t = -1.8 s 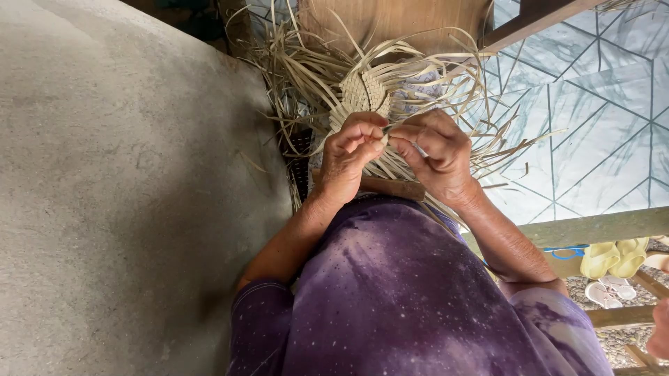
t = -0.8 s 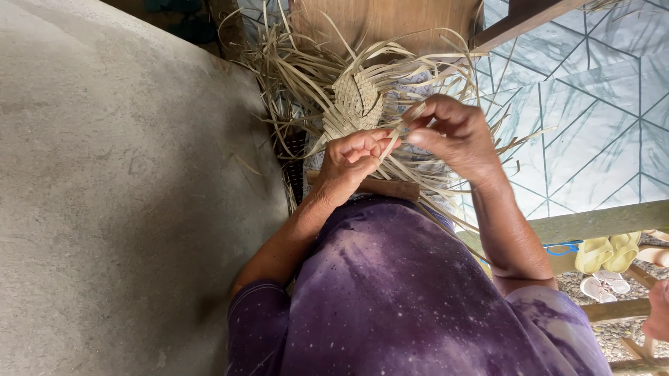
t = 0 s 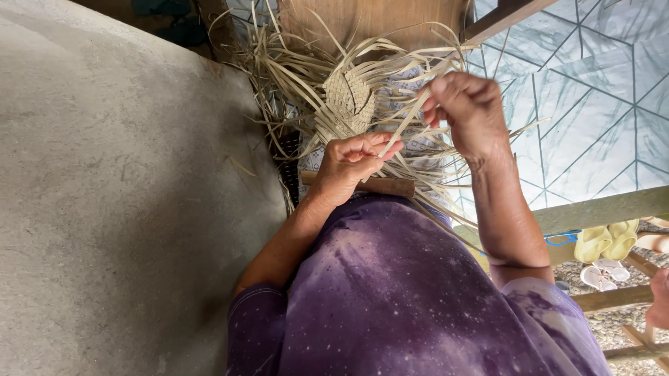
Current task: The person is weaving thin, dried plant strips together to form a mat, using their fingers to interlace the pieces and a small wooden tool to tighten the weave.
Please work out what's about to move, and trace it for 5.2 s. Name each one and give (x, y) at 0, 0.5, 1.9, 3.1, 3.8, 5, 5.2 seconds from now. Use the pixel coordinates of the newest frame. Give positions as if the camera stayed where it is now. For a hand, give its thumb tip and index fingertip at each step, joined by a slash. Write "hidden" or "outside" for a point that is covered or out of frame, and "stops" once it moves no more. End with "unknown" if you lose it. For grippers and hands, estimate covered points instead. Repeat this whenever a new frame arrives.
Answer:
flat wooden tool: (363, 184) (363, 184) (363, 184) (354, 183) (254, 67) (232, 46) (262, 73)
long dried plant strip: (411, 115) (410, 106) (395, 92) (378, 101) (333, 105) (306, 116) (333, 118)
left hand: (388, 162)/(382, 166) (402, 141)/(399, 148) (254, 152)/(240, 133) (344, 188)/(345, 181) (295, 84)/(289, 95) (248, 46)/(253, 73) (296, 73)/(296, 67)
right hand: (433, 80)/(426, 96) (390, 127)/(402, 137) (389, 93)/(382, 94) (411, 127)/(405, 128) (388, 136)/(384, 142) (435, 183)/(428, 186) (424, 157)/(420, 164)

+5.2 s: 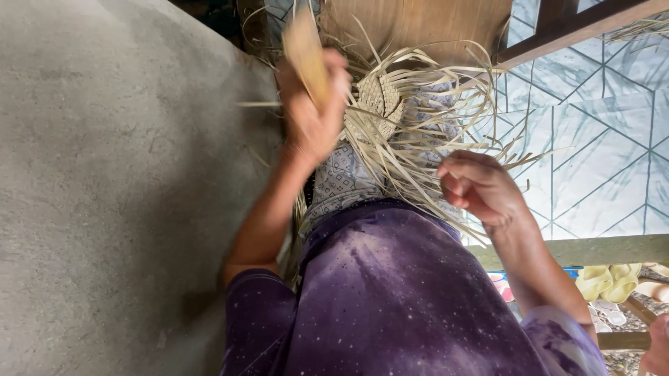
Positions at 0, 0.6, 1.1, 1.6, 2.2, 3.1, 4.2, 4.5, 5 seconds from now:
flat wooden tool: (309, 65) (339, 85) (314, 34) (411, 85) (291, 26) (316, 62) (333, 83) (394, 185) (272, 36)
long dried plant strip: (366, 118) (383, 143) (348, 108) (398, 162) (441, 137) (369, 129) (383, 139) (349, 125) (353, 128)
left hand: (338, 70)/(340, 64) (377, 79)/(366, 80) (338, 30)/(334, 58) (412, 115)/(403, 131) (292, 30)/(277, 31) (348, 88)/(357, 96) (365, 85)/(340, 57) (417, 162)/(423, 148) (296, 32)/(289, 42)
right hand: (447, 168)/(443, 174) (409, 163)/(403, 172) (438, 190)/(433, 199) (422, 190)/(419, 200) (480, 190)/(474, 191) (419, 164)/(418, 169) (447, 176)/(441, 181) (426, 161)/(432, 169) (437, 196)/(432, 203)

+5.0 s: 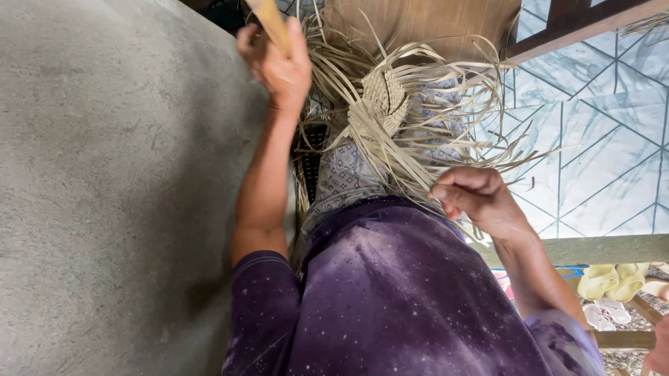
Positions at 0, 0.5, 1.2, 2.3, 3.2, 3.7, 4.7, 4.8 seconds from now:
flat wooden tool: (274, 26) (444, 134) (291, 19) (431, 123) (385, 116) (330, 55) (338, 47) (301, 32)
long dried plant strip: (355, 121) (351, 118) (434, 126) (346, 114) (426, 127) (391, 132) (397, 134) (408, 138)
left hand: (298, 22)/(291, 33) (442, 149)/(425, 161) (290, 28)/(282, 31) (426, 139)/(408, 153) (373, 97)/(381, 114) (356, 50)/(335, 64) (352, 59)/(342, 80) (321, 44)/(306, 64)
right hand: (440, 192)/(434, 198) (422, 167)/(423, 173) (483, 181)/(478, 182) (416, 162)/(416, 168) (465, 168)/(460, 172) (446, 177)/(438, 182) (499, 206)/(496, 202) (523, 214)/(520, 204)

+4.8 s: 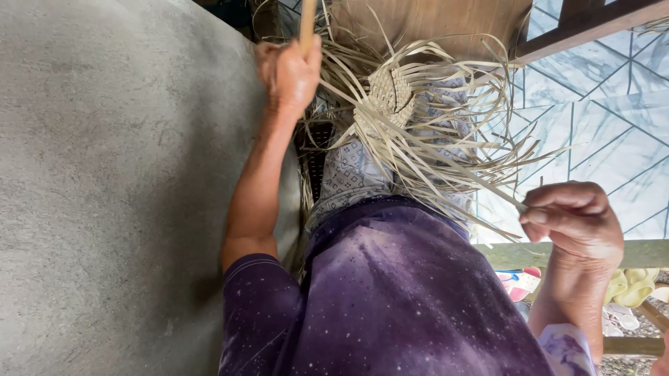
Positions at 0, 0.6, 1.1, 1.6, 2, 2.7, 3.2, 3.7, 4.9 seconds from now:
flat wooden tool: (307, 29) (377, 99) (308, 48) (457, 131) (346, 46) (405, 183) (242, 22) (320, 77) (367, 98)
long dried plant strip: (413, 138) (402, 138) (368, 106) (360, 114) (392, 134) (349, 86) (352, 113) (376, 123) (397, 127)
left hand: (327, 42)/(312, 62) (403, 114)/(394, 118) (319, 65)/(317, 79) (458, 148)/(432, 158) (356, 62)/(349, 79) (431, 149)/(427, 157) (265, 19)/(272, 39) (372, 95)/(363, 94) (402, 112)/(392, 122)
right hand: (528, 216)/(525, 206) (415, 148)/(413, 152) (433, 157)/(432, 165) (431, 170)/(436, 178) (471, 198)/(473, 196) (436, 155)/(426, 156) (459, 200)/(455, 201) (436, 168)/(438, 176) (415, 147)/(413, 152)

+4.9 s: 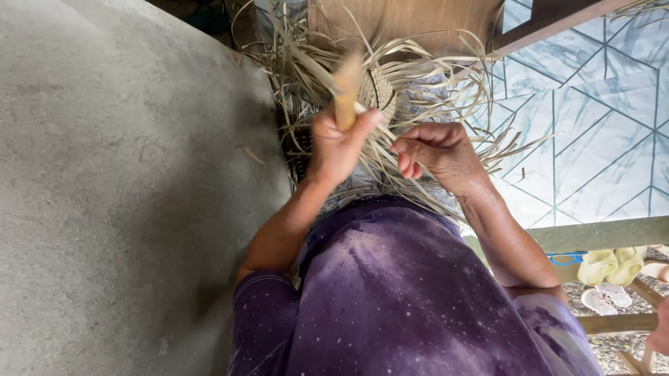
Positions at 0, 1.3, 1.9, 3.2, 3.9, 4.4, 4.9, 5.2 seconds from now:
flat wooden tool: (346, 99) (273, 36) (343, 106) (312, 59) (275, 54) (417, 106) (277, 40) (401, 190)
long dried plant strip: (378, 126) (342, 113) (387, 144) (399, 90) (348, 106) (399, 163) (359, 120) (343, 99)
left hand: (381, 112)/(373, 121) (289, 40)/(281, 65) (348, 91)/(360, 104) (302, 60)/(297, 57) (300, 63)/(299, 79) (415, 123)/(404, 122) (299, 46)/(299, 58) (436, 163)/(424, 143)
right hand: (397, 145)/(396, 151) (456, 182)/(453, 186) (410, 159)/(404, 162) (442, 147)/(440, 152) (417, 155)/(412, 162) (406, 167)/(402, 173) (456, 188)/(451, 193) (433, 158)/(424, 165)

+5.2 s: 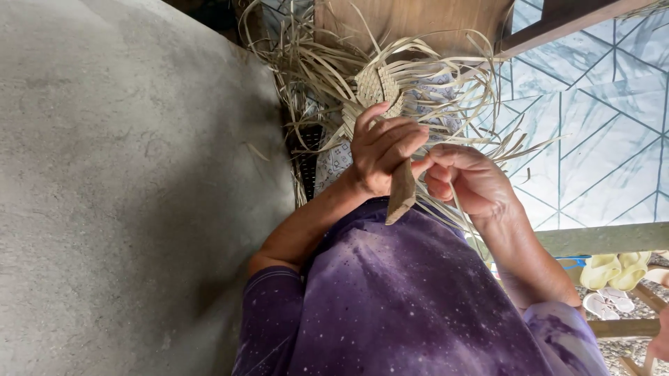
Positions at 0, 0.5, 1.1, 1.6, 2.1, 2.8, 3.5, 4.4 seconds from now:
flat wooden tool: (402, 188) (243, 24) (383, 131) (310, 90) (406, 119) (296, 54) (375, 148) (435, 118)
long dried plant strip: (345, 96) (387, 130) (353, 195) (367, 128) (338, 121) (370, 137) (317, 126) (347, 110)
left hand: (438, 161)/(426, 140) (269, 24)/(262, 22) (385, 136)/(387, 137) (309, 106)/(305, 110) (420, 129)/(396, 150) (307, 63)/(301, 82) (375, 135)/(383, 122) (434, 130)/(413, 149)
right hand: (435, 156)/(426, 163) (449, 180)/(444, 183) (447, 121)/(435, 108) (462, 147)/(454, 152) (408, 156)/(406, 161) (471, 187)/(468, 191) (415, 159)/(407, 164) (416, 170)/(417, 175)

